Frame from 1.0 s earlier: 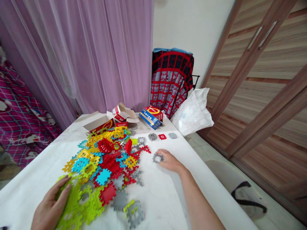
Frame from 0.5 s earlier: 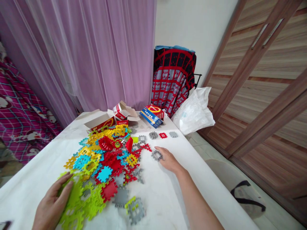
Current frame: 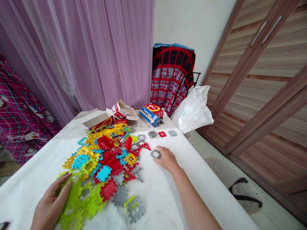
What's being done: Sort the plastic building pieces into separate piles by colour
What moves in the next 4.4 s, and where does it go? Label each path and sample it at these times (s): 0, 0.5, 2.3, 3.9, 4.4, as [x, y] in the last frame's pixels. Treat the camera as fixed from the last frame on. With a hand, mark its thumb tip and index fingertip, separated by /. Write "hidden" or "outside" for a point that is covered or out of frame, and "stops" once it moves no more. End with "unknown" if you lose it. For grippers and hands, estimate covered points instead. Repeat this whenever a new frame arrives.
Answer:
grey ring piece: [155, 154] [156, 154] [154, 133] stops
right hand: [156, 159]/[156, 148] [160, 159]/[157, 148] [153, 135]/[159, 128] [153, 137]/[158, 130] [152, 138]/[158, 130]

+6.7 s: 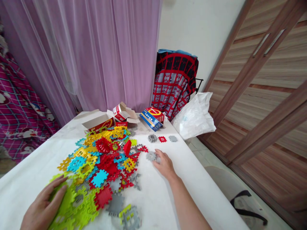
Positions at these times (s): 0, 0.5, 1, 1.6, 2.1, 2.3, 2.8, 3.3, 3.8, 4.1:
grey window piece: [152, 156] [152, 158] [153, 158] [158, 143] [154, 137] stops
right hand: [156, 162]/[154, 151] [151, 162]/[156, 154] [154, 163]/[157, 154] [155, 144]/[163, 137] [153, 140]/[161, 133] [153, 140]/[160, 133] [153, 140]/[160, 133] [155, 139]/[161, 134] [161, 146]/[161, 142] [160, 155]/[159, 152]

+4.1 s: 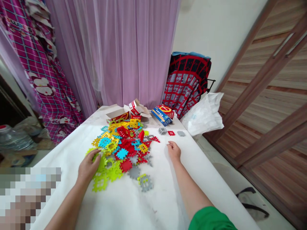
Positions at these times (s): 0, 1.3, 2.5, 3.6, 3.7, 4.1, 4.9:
grey window piece: [146, 183] [139, 151] [151, 141] [167, 148] [166, 148] [165, 148] [163, 146]
left hand: [99, 155]/[100, 152] [121, 161]/[120, 153] [121, 159]/[122, 151] [119, 157]/[119, 149] stops
right hand: [169, 145]/[167, 143] [135, 151]/[137, 142] [150, 145]/[149, 144] [170, 153]/[169, 142] [172, 152]/[170, 142] [164, 150]/[169, 144] [162, 148]/[169, 143]

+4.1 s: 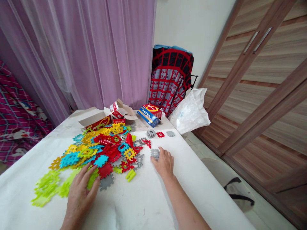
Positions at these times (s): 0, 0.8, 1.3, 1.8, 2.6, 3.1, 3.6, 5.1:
grey window piece: [155, 153] [153, 151] [154, 149] [157, 149] [152, 132] stops
right hand: [154, 156]/[159, 148] [152, 154]/[159, 146] [152, 152]/[160, 145] [157, 150]/[163, 142] [152, 134]/[159, 127] [151, 134]/[159, 128] [152, 133]/[159, 128] [147, 146]/[145, 142]

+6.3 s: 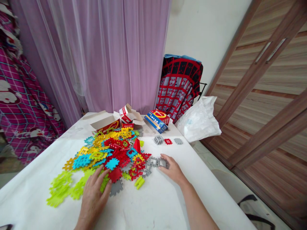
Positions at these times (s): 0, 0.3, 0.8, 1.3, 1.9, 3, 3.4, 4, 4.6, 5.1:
grey ring piece: [163, 163] [163, 161] [164, 160] [164, 157] [167, 141] [159, 138] stops
left hand: [108, 180]/[109, 170] [108, 180]/[109, 170] [109, 180]/[109, 170] [109, 180]/[110, 170] [108, 181]/[109, 171] [107, 182]/[108, 170] [107, 182]/[108, 170] [109, 181]/[110, 171] [115, 180]/[116, 171] [102, 181]/[104, 172]
right hand: [162, 167]/[160, 155] [164, 166]/[161, 153] [164, 163]/[167, 155] [165, 162]/[168, 154] [164, 144]/[172, 139] [160, 139]/[168, 133] [160, 139]/[167, 133] [166, 139]/[170, 135] [158, 156]/[156, 154] [150, 165]/[147, 164]

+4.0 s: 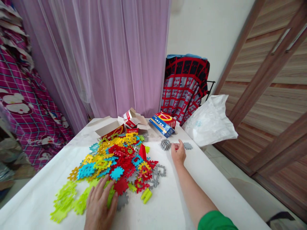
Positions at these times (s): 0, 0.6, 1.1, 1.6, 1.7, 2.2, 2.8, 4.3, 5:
solid grey square piece: hidden hidden hidden hidden [137, 182] [156, 175] [173, 172] [188, 144] [188, 144]
left hand: [114, 193]/[115, 181] [121, 192]/[121, 182] [106, 194]/[108, 183] [102, 194]/[102, 182] [102, 193]/[102, 182] [103, 195]/[104, 182] [106, 193]/[106, 181] [102, 197]/[102, 183] [103, 197]/[103, 183]
right hand: [173, 144]/[178, 140] [165, 164]/[163, 162] [158, 175]/[154, 174] [135, 180]/[134, 181] [135, 181]/[135, 181] [163, 174]/[161, 179] [175, 179]/[178, 170] [188, 146]/[194, 142] [187, 147]/[194, 142]

